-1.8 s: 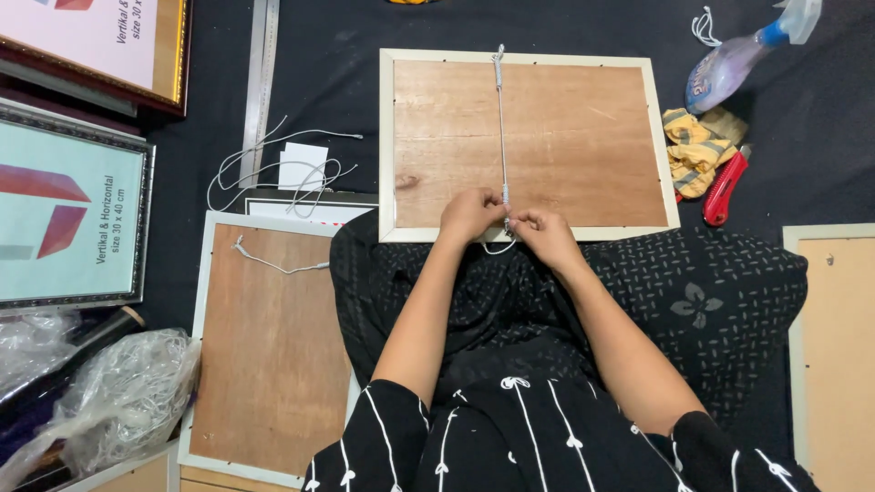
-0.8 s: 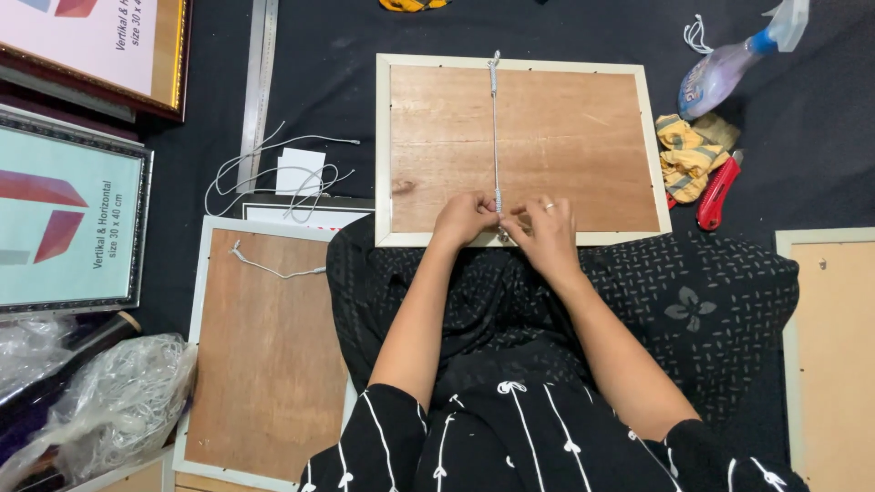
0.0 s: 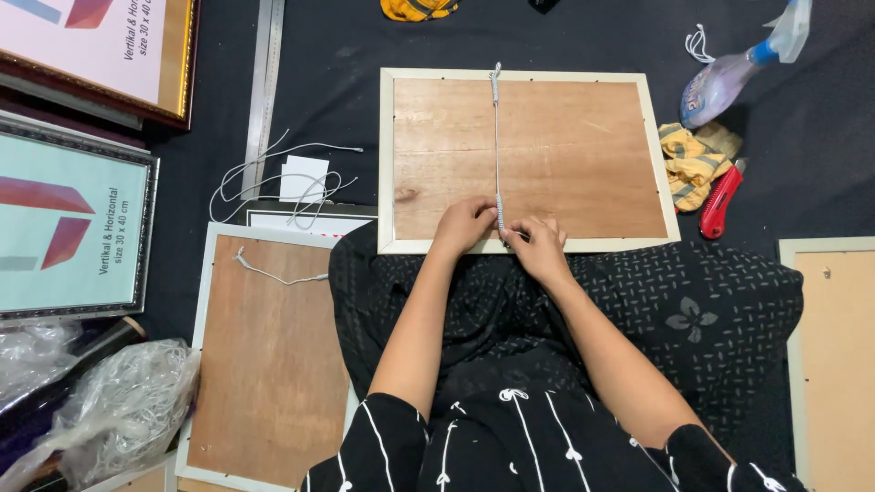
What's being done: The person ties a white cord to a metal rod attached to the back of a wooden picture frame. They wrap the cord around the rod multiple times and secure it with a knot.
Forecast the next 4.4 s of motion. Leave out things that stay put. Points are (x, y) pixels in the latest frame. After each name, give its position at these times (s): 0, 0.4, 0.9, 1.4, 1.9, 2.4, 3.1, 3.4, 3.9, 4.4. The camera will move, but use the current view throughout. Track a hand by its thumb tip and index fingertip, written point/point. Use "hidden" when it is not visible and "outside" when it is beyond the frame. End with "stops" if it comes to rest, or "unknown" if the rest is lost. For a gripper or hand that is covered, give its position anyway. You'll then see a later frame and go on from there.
left hand: (496, 210)/(501, 205) (491, 212)/(500, 206) (503, 213)/(498, 210) (501, 215)/(498, 213) (501, 214)/(497, 214) (505, 244)/(506, 212) (495, 220)/(506, 203) (495, 219)/(507, 195) (508, 216)/(501, 212) (502, 216)/(497, 216)

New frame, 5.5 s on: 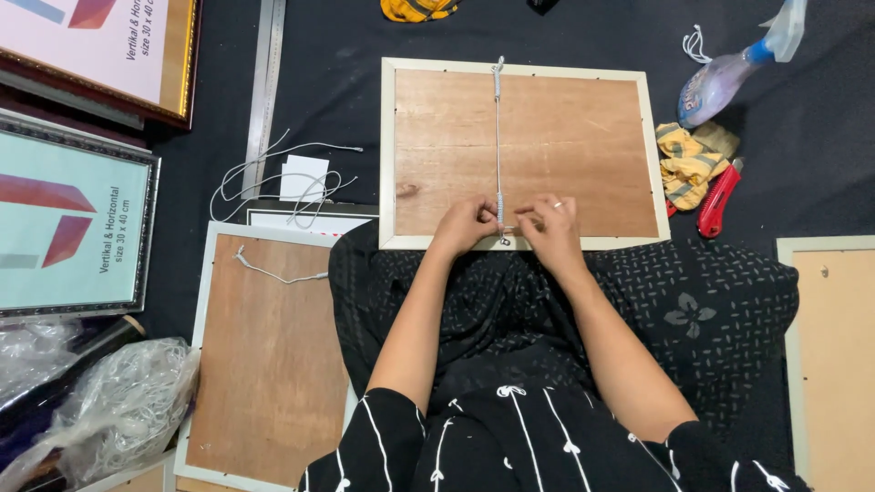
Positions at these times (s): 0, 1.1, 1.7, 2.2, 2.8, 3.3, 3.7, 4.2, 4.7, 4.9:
left hand: (500, 230)/(497, 216) (500, 219)/(495, 214) (498, 217)/(495, 213) (499, 217)/(495, 213) (497, 234)/(488, 229) stops
right hand: (520, 219)/(519, 214) (505, 230)/(511, 226) (506, 230)/(509, 226) stops

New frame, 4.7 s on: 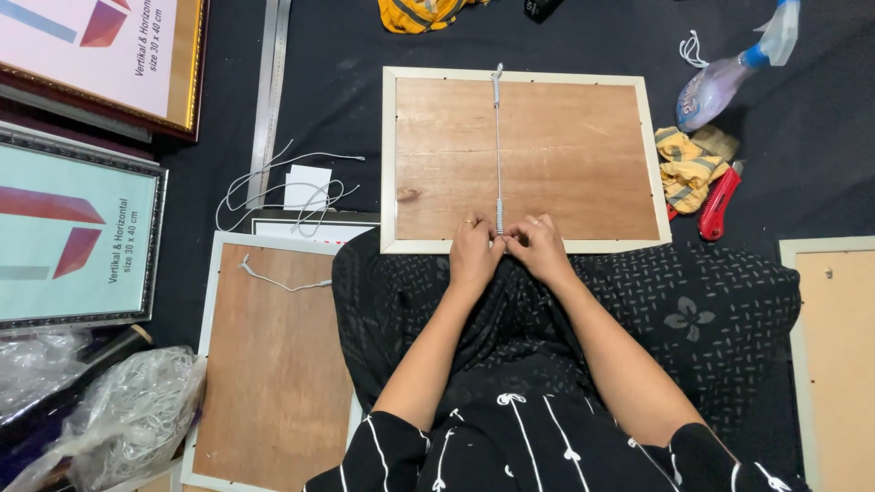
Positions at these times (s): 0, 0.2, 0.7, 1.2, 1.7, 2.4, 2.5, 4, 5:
left hand: (500, 240)/(492, 240) (499, 239)/(491, 240) (500, 241)/(493, 238) (502, 240)/(498, 237) (498, 236)/(489, 239) (496, 232)/(490, 236) (494, 224)/(486, 228) (487, 209)/(493, 216) (501, 190)/(498, 191)

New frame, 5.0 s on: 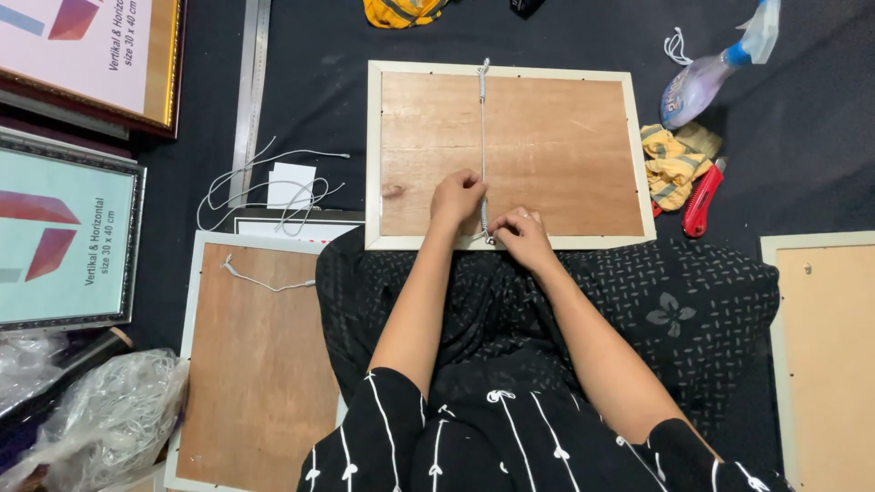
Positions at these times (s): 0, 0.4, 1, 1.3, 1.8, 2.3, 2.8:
left hand: (487, 185)/(484, 186) (485, 185)/(485, 186) (483, 181)/(484, 185) (478, 179)/(479, 183) (478, 175)/(479, 177) (480, 178)/(478, 183) (473, 172)/(473, 178)
right hand: (495, 234)/(490, 229) (501, 216)/(493, 213) (481, 183)/(481, 186) (480, 190)/(477, 192) (477, 195)/(476, 196) (476, 189)/(472, 190) (471, 193)/(469, 192)

